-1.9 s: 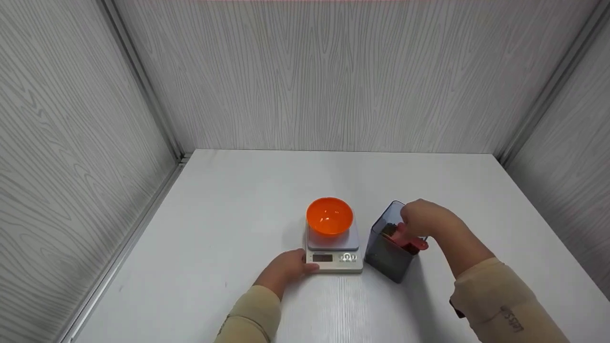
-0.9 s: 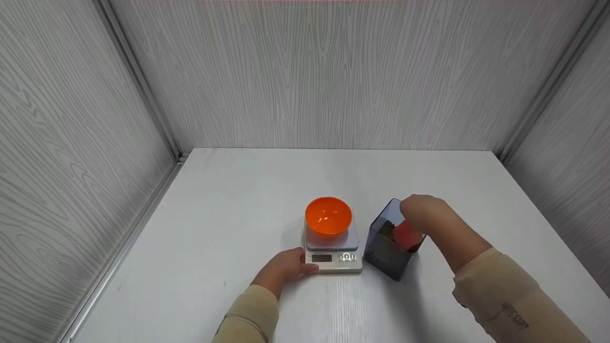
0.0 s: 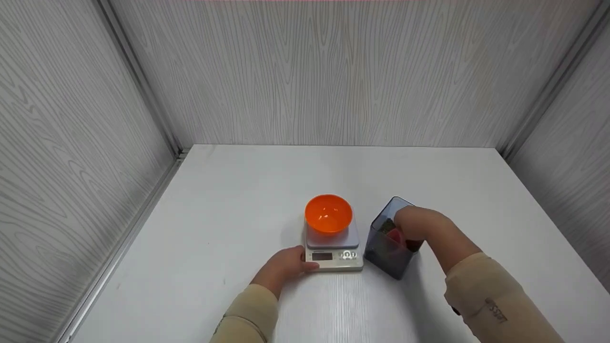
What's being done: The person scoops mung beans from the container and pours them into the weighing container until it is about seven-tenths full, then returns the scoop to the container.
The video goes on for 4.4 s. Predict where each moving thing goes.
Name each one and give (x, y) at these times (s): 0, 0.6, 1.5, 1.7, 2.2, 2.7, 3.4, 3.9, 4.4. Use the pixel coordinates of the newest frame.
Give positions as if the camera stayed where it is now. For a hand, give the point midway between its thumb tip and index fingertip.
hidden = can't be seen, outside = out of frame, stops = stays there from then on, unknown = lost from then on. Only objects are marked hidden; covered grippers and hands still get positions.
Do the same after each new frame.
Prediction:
red plastic scoop: (395, 237) (393, 235) (395, 231) (395, 232) (398, 232) (403, 231) (409, 230) (410, 223) (383, 209)
right hand: (401, 235) (398, 233) (403, 226) (404, 228) (409, 229) (413, 228) (419, 230) (422, 223) (397, 209)

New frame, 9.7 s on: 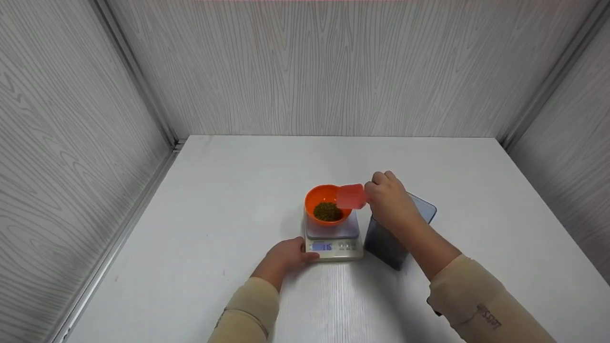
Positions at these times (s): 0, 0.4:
red plastic scoop: (353, 196) (377, 186)
right hand: (363, 192) (391, 180)

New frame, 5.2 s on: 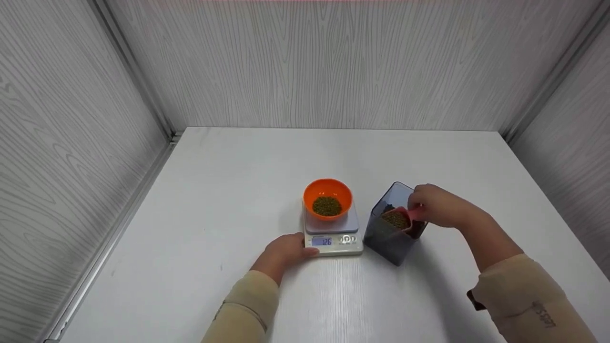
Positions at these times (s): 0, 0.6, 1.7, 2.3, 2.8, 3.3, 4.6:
red plastic scoop: (400, 218) (403, 214) (411, 210) (397, 196) (361, 198) (353, 194) (350, 196)
right hand: (407, 211) (416, 208) (425, 206) (411, 195) (375, 195) (366, 191) (363, 191)

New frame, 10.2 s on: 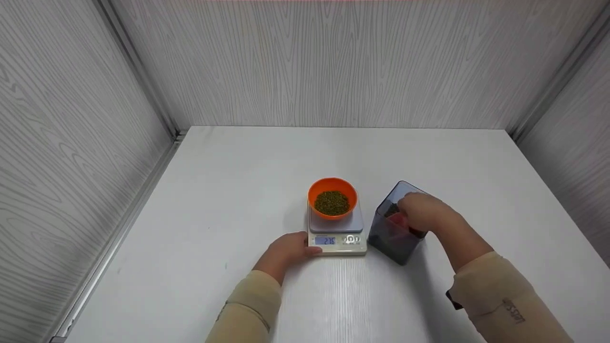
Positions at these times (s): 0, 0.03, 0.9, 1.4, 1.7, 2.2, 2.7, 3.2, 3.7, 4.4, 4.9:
red plastic scoop: (398, 222) (399, 222) (400, 217) (405, 215) (406, 214) (411, 211) (415, 208) (413, 201) (383, 185) (370, 187) (367, 191)
right hand: (404, 214) (404, 214) (410, 210) (417, 208) (420, 207) (425, 207) (430, 206) (426, 199) (397, 183) (383, 183) (382, 186)

